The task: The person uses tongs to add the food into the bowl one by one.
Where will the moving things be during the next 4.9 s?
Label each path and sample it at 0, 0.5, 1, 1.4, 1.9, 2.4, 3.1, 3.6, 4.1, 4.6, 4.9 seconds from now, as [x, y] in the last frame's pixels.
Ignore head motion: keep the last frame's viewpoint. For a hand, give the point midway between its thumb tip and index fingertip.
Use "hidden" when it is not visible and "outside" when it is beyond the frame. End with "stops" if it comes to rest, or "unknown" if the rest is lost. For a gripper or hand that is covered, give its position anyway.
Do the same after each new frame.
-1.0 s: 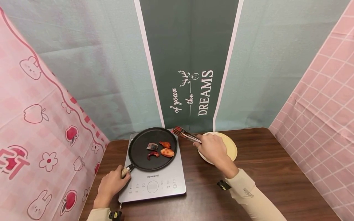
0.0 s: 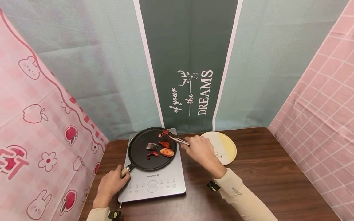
metal tongs: [176, 139] [170, 140] [163, 142] [158, 143] [153, 144] [151, 145] [152, 150] stops
red shrimp: [163, 133] [156, 135] [150, 136] [145, 139] [141, 141] [139, 142] [140, 148] stops
right hand: [189, 147] [182, 149] [176, 149] [170, 150] [164, 149] [162, 151] [164, 157] [165, 159] stops

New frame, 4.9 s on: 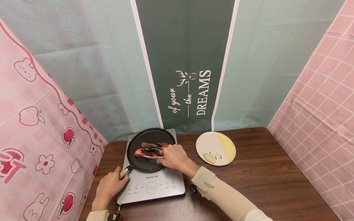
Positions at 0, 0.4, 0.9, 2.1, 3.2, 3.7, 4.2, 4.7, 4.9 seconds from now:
metal tongs: [153, 152] [155, 152] [162, 150] [179, 147] [196, 147] [203, 147] [214, 149] [220, 153] [223, 155]
right hand: [164, 161] [165, 158] [172, 155] [190, 153] [207, 154] [215, 154] [227, 156] [232, 160] [234, 162]

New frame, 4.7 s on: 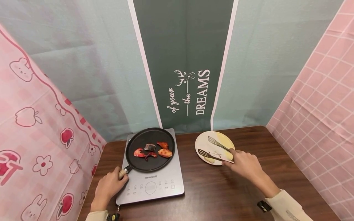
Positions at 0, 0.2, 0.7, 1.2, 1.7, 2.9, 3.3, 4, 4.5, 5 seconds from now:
metal tongs: [220, 152] [222, 154] [226, 158] [226, 162] [225, 162] [223, 160] [223, 160] [223, 160] [223, 159] [224, 156]
pale yellow food slice: [209, 159] [209, 159] [209, 159] [209, 159] [209, 159] [209, 153] [209, 152] [209, 152] [209, 152] [210, 147]
right hand: [232, 159] [233, 162] [237, 165] [238, 170] [236, 170] [236, 172] [237, 172] [236, 172] [236, 171] [237, 166]

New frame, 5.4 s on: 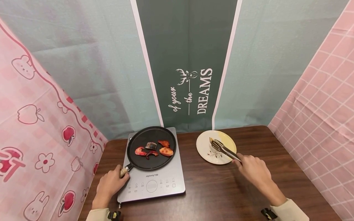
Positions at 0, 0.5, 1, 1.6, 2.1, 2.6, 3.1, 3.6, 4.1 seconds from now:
metal tongs: [227, 152] [227, 149] [225, 146] [223, 144] [221, 143] [218, 141] [215, 139] [211, 137] [206, 136]
pale yellow food slice: [212, 142] [212, 138] [210, 136] [208, 134] [207, 132] [204, 130] [200, 128] [197, 127] [191, 125]
right hand: [241, 162] [240, 159] [239, 155] [237, 154] [235, 151] [233, 150] [229, 148] [225, 147] [220, 146]

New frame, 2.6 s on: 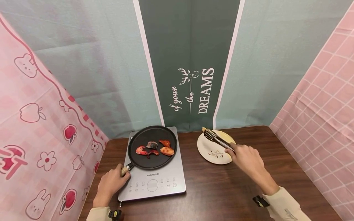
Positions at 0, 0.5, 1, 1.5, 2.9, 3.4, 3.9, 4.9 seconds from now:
metal tongs: [220, 141] [216, 139] [212, 137] [207, 136] [191, 133] [187, 133] [182, 132] [176, 132]
pale yellow food slice: [205, 130] [201, 128] [198, 127] [192, 125] [176, 124] [172, 124] [168, 125] [163, 125]
right hand: [234, 150] [230, 148] [226, 147] [221, 146] [203, 141] [200, 142] [195, 141] [189, 140]

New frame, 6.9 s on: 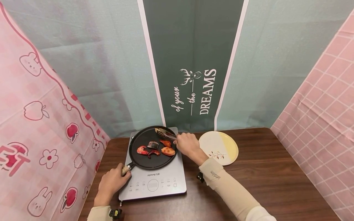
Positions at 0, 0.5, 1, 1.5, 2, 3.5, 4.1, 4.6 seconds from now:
metal tongs: [168, 134] [167, 136] [167, 136] [167, 137] [168, 138] [178, 138] [188, 139] [193, 139]
right hand: [180, 143] [180, 144] [180, 144] [179, 145] [179, 145] [188, 143] [197, 144] [203, 145]

